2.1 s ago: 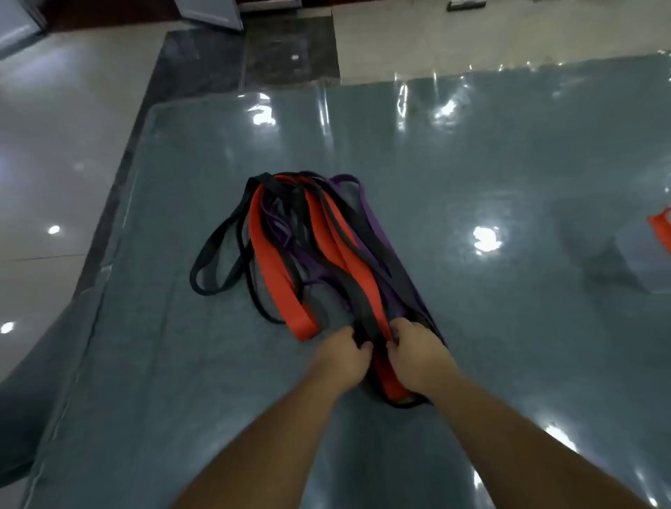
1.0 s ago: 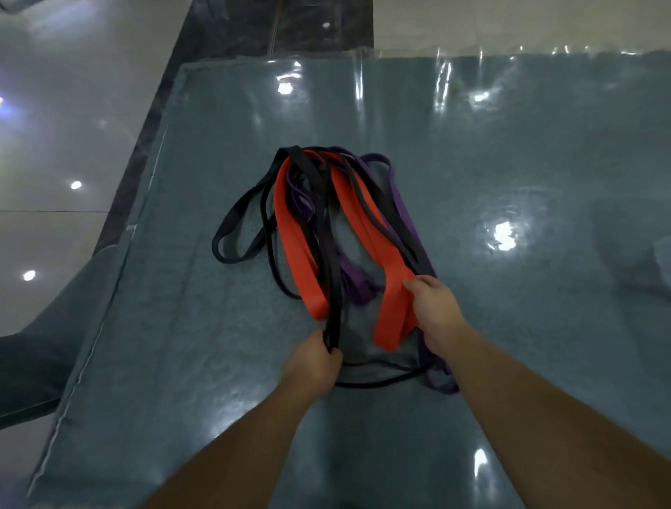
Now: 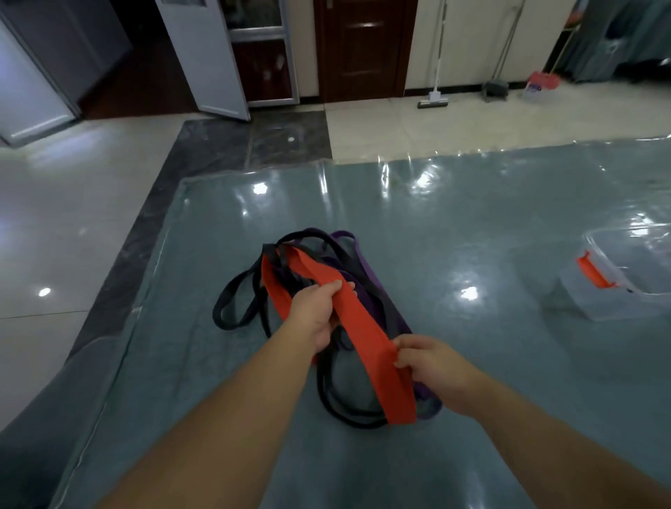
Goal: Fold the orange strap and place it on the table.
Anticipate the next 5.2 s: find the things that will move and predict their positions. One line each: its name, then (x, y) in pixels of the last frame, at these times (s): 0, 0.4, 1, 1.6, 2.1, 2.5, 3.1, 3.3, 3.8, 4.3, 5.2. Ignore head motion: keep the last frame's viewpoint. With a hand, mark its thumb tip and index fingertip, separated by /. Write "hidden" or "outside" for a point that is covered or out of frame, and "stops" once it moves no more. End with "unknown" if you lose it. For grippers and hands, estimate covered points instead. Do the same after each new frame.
orange strap: (348, 310) (350, 282) (396, 205) (409, 136) (413, 213) (428, 227) (462, 217) (489, 232) (560, 263) (601, 290) outside
black strap: (325, 352) (325, 352) (330, 316) (343, 338) stops
left hand: (341, 284)/(351, 288) (365, 263)/(374, 257) (334, 258)/(304, 236) (350, 141)/(351, 153) (406, 106)/(417, 106) (392, 214)/(394, 193) (464, 222)/(463, 204) (491, 221)/(484, 212) (569, 260)/(560, 250) (663, 225)/(652, 229) outside
right hand: (398, 368)/(387, 365) (384, 231)/(366, 265) (379, 148)/(370, 153) (440, 156)/(424, 165) (398, 203)/(389, 175) (431, 180)/(427, 169) (477, 155)/(463, 159) (503, 162)/(487, 168) (616, 177)/(591, 183) outside/(639, 212) outside

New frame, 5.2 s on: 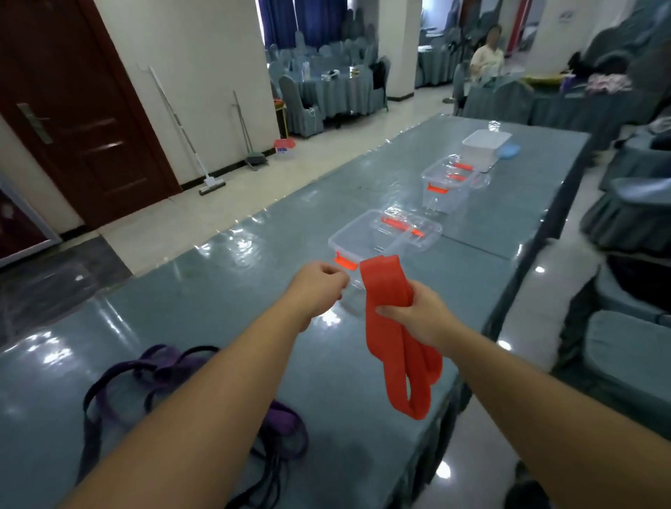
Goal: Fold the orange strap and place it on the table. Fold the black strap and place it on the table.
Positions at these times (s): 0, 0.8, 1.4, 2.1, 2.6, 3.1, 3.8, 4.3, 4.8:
orange strap: (396, 334) (645, 298) outside (653, 200) (660, 176) (631, 154) (574, 146) (545, 140) (530, 148)
left hand: (344, 280)/(351, 285) (547, 278)/(544, 271) (601, 249)/(597, 245) (587, 200)/(582, 201) (603, 175)/(596, 176) (582, 165)/(578, 167) (538, 153)/(531, 156) (530, 158)/(521, 161) (534, 173)/(524, 178)
right hand: (377, 312)/(381, 297) (625, 295)/(625, 286) outside (648, 211)/(645, 208) (649, 189)/(649, 187) (625, 165)/(621, 164) (573, 158)/(567, 158) (541, 151)/(534, 154) (528, 169)/(507, 160)

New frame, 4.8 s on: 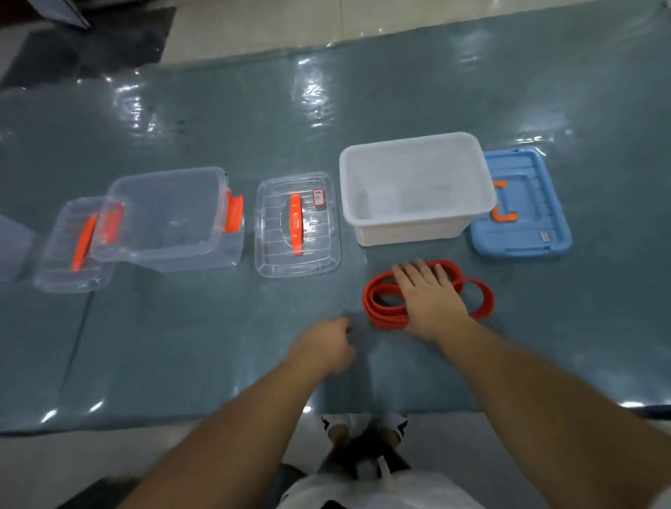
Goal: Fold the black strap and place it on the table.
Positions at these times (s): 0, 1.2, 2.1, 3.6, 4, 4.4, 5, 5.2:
orange strap: (414, 294) (410, 322) hidden hidden hidden hidden hidden hidden
left hand: (348, 346)/(345, 331) (212, 352)/(216, 329) outside outside outside outside outside outside
right hand: (403, 322)/(399, 265) (270, 354)/(280, 328) outside outside outside outside outside outside

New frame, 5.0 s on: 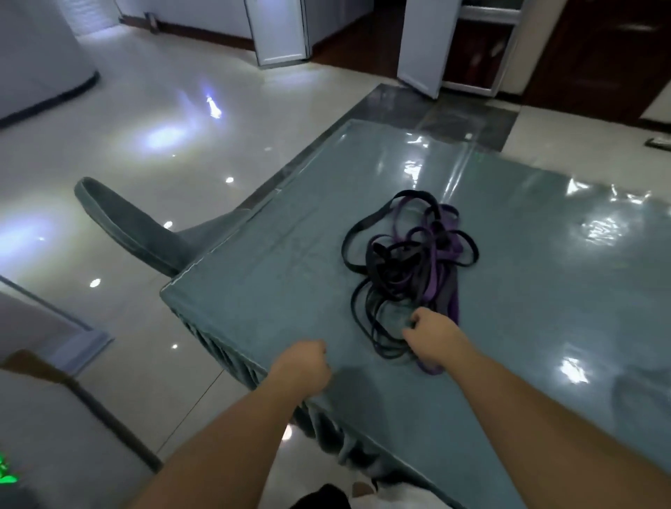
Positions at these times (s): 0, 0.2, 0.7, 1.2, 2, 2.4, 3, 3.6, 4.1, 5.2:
black strap: (396, 271) (396, 271) (398, 278) (395, 285) (435, 246) (470, 200) (472, 204) (456, 216) (451, 201) (452, 231)
left hand: (324, 362)/(320, 352) (327, 329)/(323, 319) (366, 304)/(370, 299) (363, 296)/(371, 291) (419, 240)/(430, 210) (477, 205)/(486, 161) (537, 108)/(537, 128) (473, 98)/(480, 130) (459, 210)/(469, 189) (488, 135)/(495, 134)
right hand: (407, 329)/(414, 325) (421, 320)/(432, 317) (431, 294)/(444, 297) (432, 290)/(435, 299) (465, 182)/(460, 187) (546, 71)/(532, 79) (575, 149)/(522, 161) (463, 211)/(461, 204) (498, 123)/(494, 129) (479, 176)/(473, 173)

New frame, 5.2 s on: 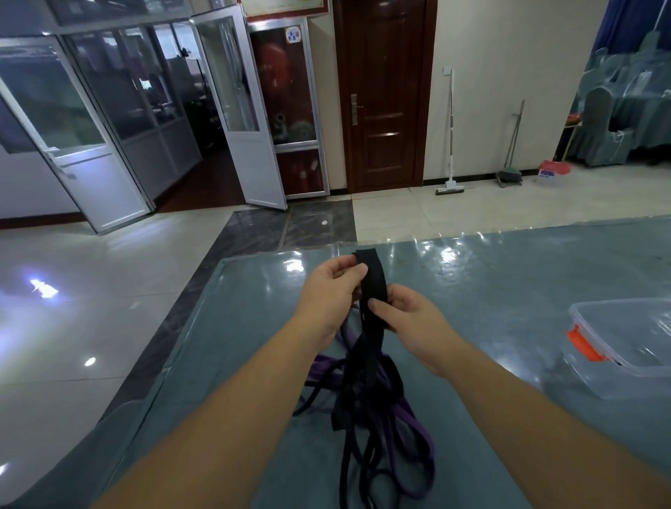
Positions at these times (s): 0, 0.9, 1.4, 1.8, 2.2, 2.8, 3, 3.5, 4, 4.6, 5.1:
black strap: (369, 341) (393, 399) (394, 415) (380, 407) (390, 399) (363, 307) (340, 315) (326, 321) (375, 336) (344, 338) (326, 331)
left hand: (361, 269)/(365, 266) (362, 402)/(360, 413) (357, 359)/(368, 363) (296, 264)/(305, 268) (283, 215)/(295, 211) (348, 159)/(353, 151) (325, 143)/(324, 135) (309, 304)/(321, 299) (250, 240)/(261, 243) (290, 198)/(301, 208) (327, 237)/(327, 254)
right hand: (371, 302)/(365, 301) (425, 322)/(432, 334) (431, 356)/(441, 375) (430, 359)/(439, 381) (385, 334)/(391, 341) (349, 247)/(346, 237) (330, 247)/(332, 235) (320, 224)/(321, 224) (390, 236)/(382, 245) (308, 291)/(325, 273) (331, 248)/(333, 244)

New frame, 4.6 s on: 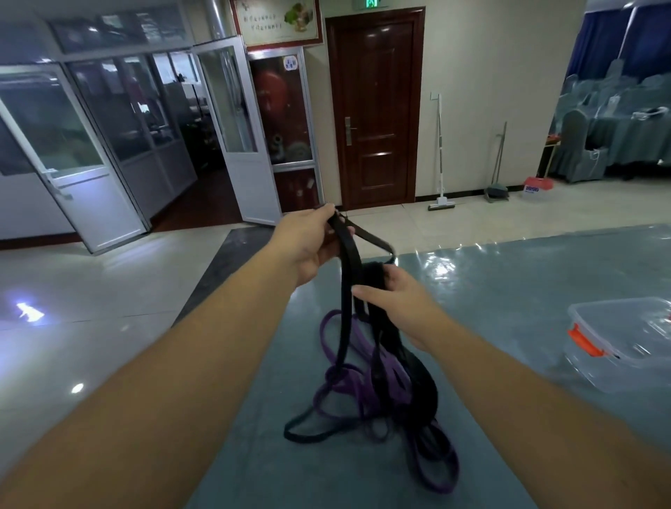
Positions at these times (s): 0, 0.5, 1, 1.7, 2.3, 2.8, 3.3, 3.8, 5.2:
black strap: (383, 331) (365, 326) (397, 338) (431, 319) (450, 319) (517, 324) outside outside outside
left hand: (333, 208)/(341, 217) (365, 242)/(362, 258) (352, 250)/(355, 258) (332, 205)/(340, 200) (442, 217)/(441, 218) (525, 223)/(520, 230) outside outside outside
right hand: (350, 290)/(359, 275) (368, 252)/(367, 248) (401, 254)/(390, 261) (433, 252)/(423, 257) (443, 227)/(437, 231) (529, 252)/(520, 253) outside outside outside

